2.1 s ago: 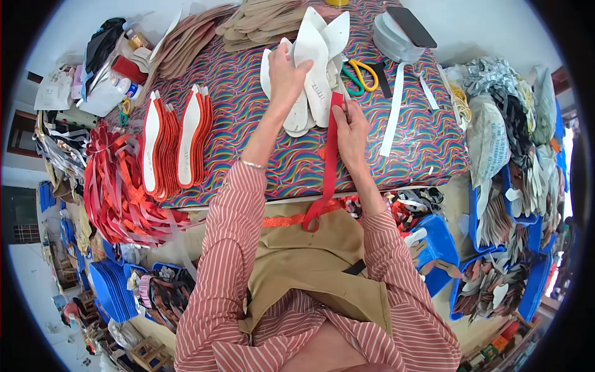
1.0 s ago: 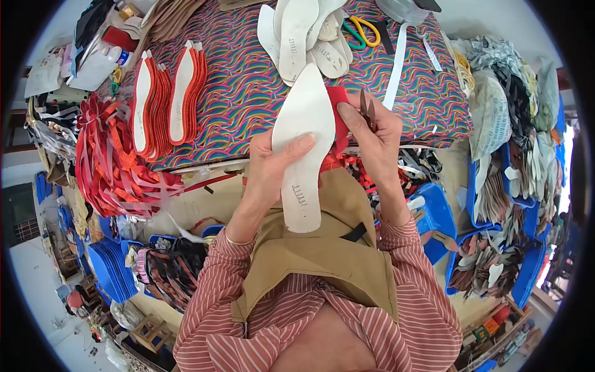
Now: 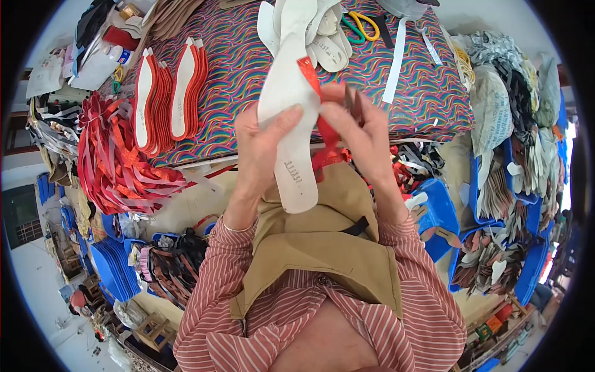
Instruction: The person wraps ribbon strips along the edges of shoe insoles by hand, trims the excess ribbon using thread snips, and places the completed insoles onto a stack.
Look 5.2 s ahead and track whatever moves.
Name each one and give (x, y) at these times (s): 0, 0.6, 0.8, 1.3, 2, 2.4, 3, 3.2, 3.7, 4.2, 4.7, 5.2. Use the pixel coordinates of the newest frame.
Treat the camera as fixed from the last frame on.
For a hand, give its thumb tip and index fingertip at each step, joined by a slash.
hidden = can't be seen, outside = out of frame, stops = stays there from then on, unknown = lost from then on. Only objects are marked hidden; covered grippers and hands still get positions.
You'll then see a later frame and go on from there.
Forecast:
white pointed insole: (292, 121) (297, 117) (300, 112) (293, 94) (323, 107) (323, 110) (260, 87) (252, 94) (275, 115) (303, 149) (294, 133) (304, 156)
red glitter ribbon strip: (327, 135) (323, 128) (326, 127) (323, 122) (344, 160) (342, 163) (323, 140) (332, 140) (343, 160) (341, 161) (355, 133) (361, 130)
dark metal thread snips: (354, 105) (336, 154) (342, 143) (343, 151) (372, 113) (373, 109) (352, 163) (354, 165) (373, 139) (380, 151) (403, 121) (410, 126)
left hand: (295, 111)/(298, 106) (306, 103)/(310, 91) (309, 99)/(314, 84) (301, 101)/(314, 94) (337, 139)/(343, 117) (341, 147)/(346, 129) (269, 78)/(285, 79) (242, 79)/(261, 82) (315, 131)/(329, 122) (290, 162)/(297, 151) (285, 137)/(285, 127) (326, 147)/(334, 148)
right hand: (324, 108)/(318, 104) (320, 146)/(315, 142) (325, 143)/(320, 140) (330, 146)/(327, 137) (339, 125)/(337, 118) (347, 107)/(344, 99) (333, 161)/(327, 143) (330, 158)/(326, 142) (350, 138)/(348, 131) (355, 155)/(350, 148) (372, 136)/(375, 131) (376, 135)/(378, 129)

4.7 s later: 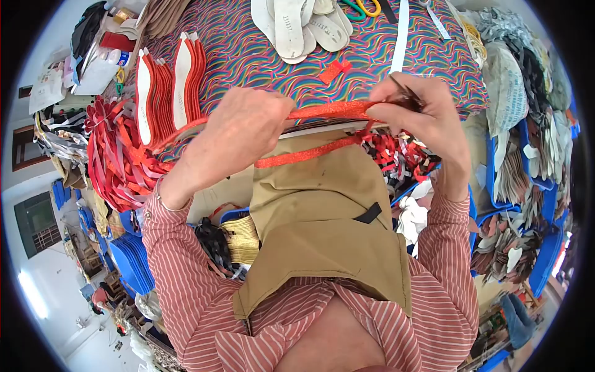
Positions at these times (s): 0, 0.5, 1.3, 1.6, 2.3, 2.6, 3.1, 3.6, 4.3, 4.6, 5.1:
white pointed insole: (290, 118) (299, 141) (317, 122) (317, 127) (292, 102) (275, 100) (242, 90) (249, 95) (235, 81) (186, 123) (190, 159)
red glitter ribbon strip: (353, 113) (358, 113) (338, 109) (334, 130) (344, 108) (365, 144) (349, 123) (335, 130) (332, 131) (317, 131) (287, 139)
dark metal thread snips: (407, 98) (417, 104) (398, 109) (389, 127) (395, 104) (403, 125) (381, 154) (365, 143) (362, 136) (339, 106) (253, 167)
left hand: (281, 122)/(280, 113) (322, 131)/(332, 131) (306, 70)/(320, 54) (284, 71)/(310, 60) (316, 84)/(326, 69) (278, 69)/(287, 55) (246, 57)/(253, 42) (271, 65)/(272, 45) (256, 76)/(285, 60) (183, 111)/(200, 92) (188, 148)/(195, 134)
right hand: (373, 116)/(376, 111) (378, 114)/(380, 108) (358, 115)/(357, 111) (351, 136)/(350, 132) (360, 112)/(361, 115) (368, 126)/(366, 122) (377, 145)/(372, 131) (335, 140)/(329, 133) (336, 139)/(336, 146) (304, 124)/(299, 119) (250, 155)/(244, 164)

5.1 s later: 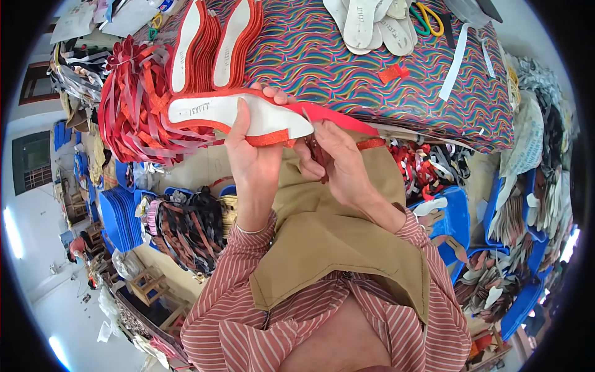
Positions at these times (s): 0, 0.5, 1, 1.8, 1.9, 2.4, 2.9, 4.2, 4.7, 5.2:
white pointed insole: (242, 114) (247, 109) (286, 101) (305, 78) (308, 80) (350, 117) (361, 110) (353, 127) (234, 24) (236, 30)
red glitter ribbon strip: (349, 124) (363, 131) (377, 138) (377, 138) (377, 138) (377, 138) (377, 138) (377, 138) (377, 138) (337, 143)
dark metal thread snips: (314, 141) (332, 111) (361, 93) (383, 140) (386, 142) (405, 89) (411, 93) (422, 78) (394, 91) (391, 134)
left hand: (244, 101)/(255, 89) (260, 99)/(270, 83) (331, 114)/(336, 77) (332, 72)/(335, 59) (339, 73)/(342, 60) (379, 116)/(378, 116) (365, 129)/(361, 131) (350, 77)/(366, 91) (221, 32)/(222, 27) (226, 37)/(220, 31)
right hand: (316, 128)/(304, 136) (332, 108)/(327, 118) (340, 110)/(343, 120) (361, 142)/(358, 137) (362, 143)/(358, 138) (381, 84)/(383, 97) (382, 87)/(397, 106) (411, 80)/(403, 90) (380, 89)/(374, 104) (381, 128)/(379, 134)

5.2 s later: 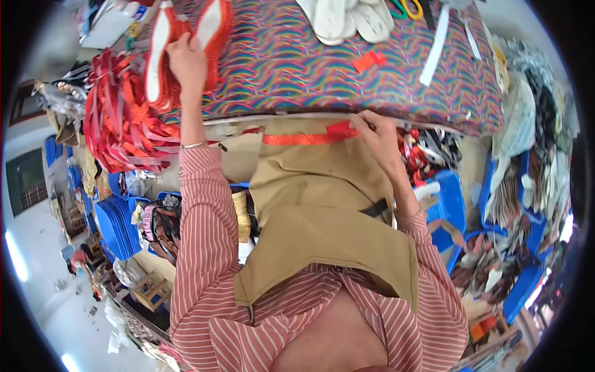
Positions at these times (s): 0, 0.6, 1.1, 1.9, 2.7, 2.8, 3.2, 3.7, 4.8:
white pointed insole: (330, 14) (330, 14) (330, 14) (330, 14) outside outside (392, 1) (324, 92) (344, 120)
red glitter ribbon strip: (311, 139) (311, 139) (373, 142) (444, 88) (396, 66) (396, 67) (382, 89) (367, 82) (402, 116)
dark metal thread snips: (369, 124) (341, 129) (429, 132) (469, 96) outside outside (402, 5) (400, 59) (431, 73)
left hand: (196, 41)/(190, 36) (291, 96)/(296, 86) (370, 124)/(379, 114) (418, 109)/(425, 93) outside outside (392, 20)/outside (332, 82)/(332, 67) (358, 118)/(360, 97)
right hand: (358, 118)/(357, 125) (344, 134)/(343, 126) (408, 131)/(409, 125) (436, 87)/(440, 84) outside outside outside (373, 56)/(363, 51) (395, 72)/(385, 74)

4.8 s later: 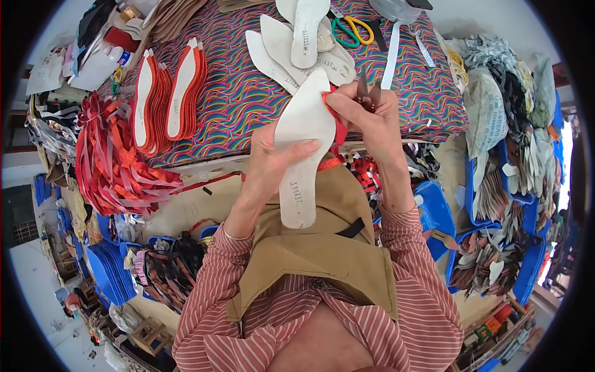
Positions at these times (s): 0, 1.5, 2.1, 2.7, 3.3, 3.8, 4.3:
white pointed insole: (303, 149) (291, 62) (326, 97) (270, 83) (272, 96) (286, 130) (284, 124)
red glitter ribbon strip: (338, 135) (324, 107) (345, 149) (323, 131) (326, 163) (336, 163) (326, 147)
dark metal thread snips: (368, 93) (340, 139) (382, 92) (353, 147) (353, 152) (367, 135) (352, 131)
left hand: (312, 145)/(313, 127) (308, 84)/(321, 74) (344, 137)/(347, 116) (295, 89)/(301, 75) (279, 83)/(296, 80) (306, 150)/(318, 106) (272, 130)/(281, 117)
right hand: (336, 100)/(330, 103) (331, 130)/(329, 128) (349, 97)/(353, 109) (334, 148)/(325, 137) (333, 149)/(329, 141) (352, 133)/(347, 126) (343, 144)/(341, 138)

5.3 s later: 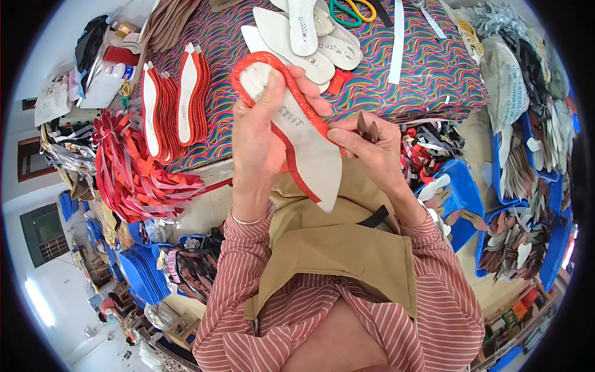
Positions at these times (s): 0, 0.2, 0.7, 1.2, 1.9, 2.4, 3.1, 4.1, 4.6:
white pointed insole: (296, 132) (293, 134) (268, 111) (251, 116) (168, 105) (189, 132) (204, 156) (218, 150) (242, 135)
red glitter ribbon strip: (323, 128) (327, 137) (336, 121) (332, 130) (331, 123) (325, 134) (267, 138) (302, 156) (318, 165)
dark metal thread snips: (367, 130) (372, 143) (377, 116) (377, 129) (363, 122) (337, 82) (277, 169) (289, 123) (297, 119)
left hand: (277, 78)/(302, 70) (250, 78)/(278, 70) (286, 90)/(303, 91) (254, 86)/(268, 75) (186, 91)/(207, 64) (192, 121)/(201, 103) (208, 144)/(210, 127) (238, 141)/(237, 116) (258, 136)/(263, 105)
right hand: (334, 135)/(333, 134) (338, 145)/(336, 146) (347, 124)/(347, 124) (343, 141)/(345, 140) (346, 128)/(338, 121) (308, 94)/(301, 86) (272, 151)/(265, 159) (272, 132)/(274, 142) (277, 133)/(290, 139)

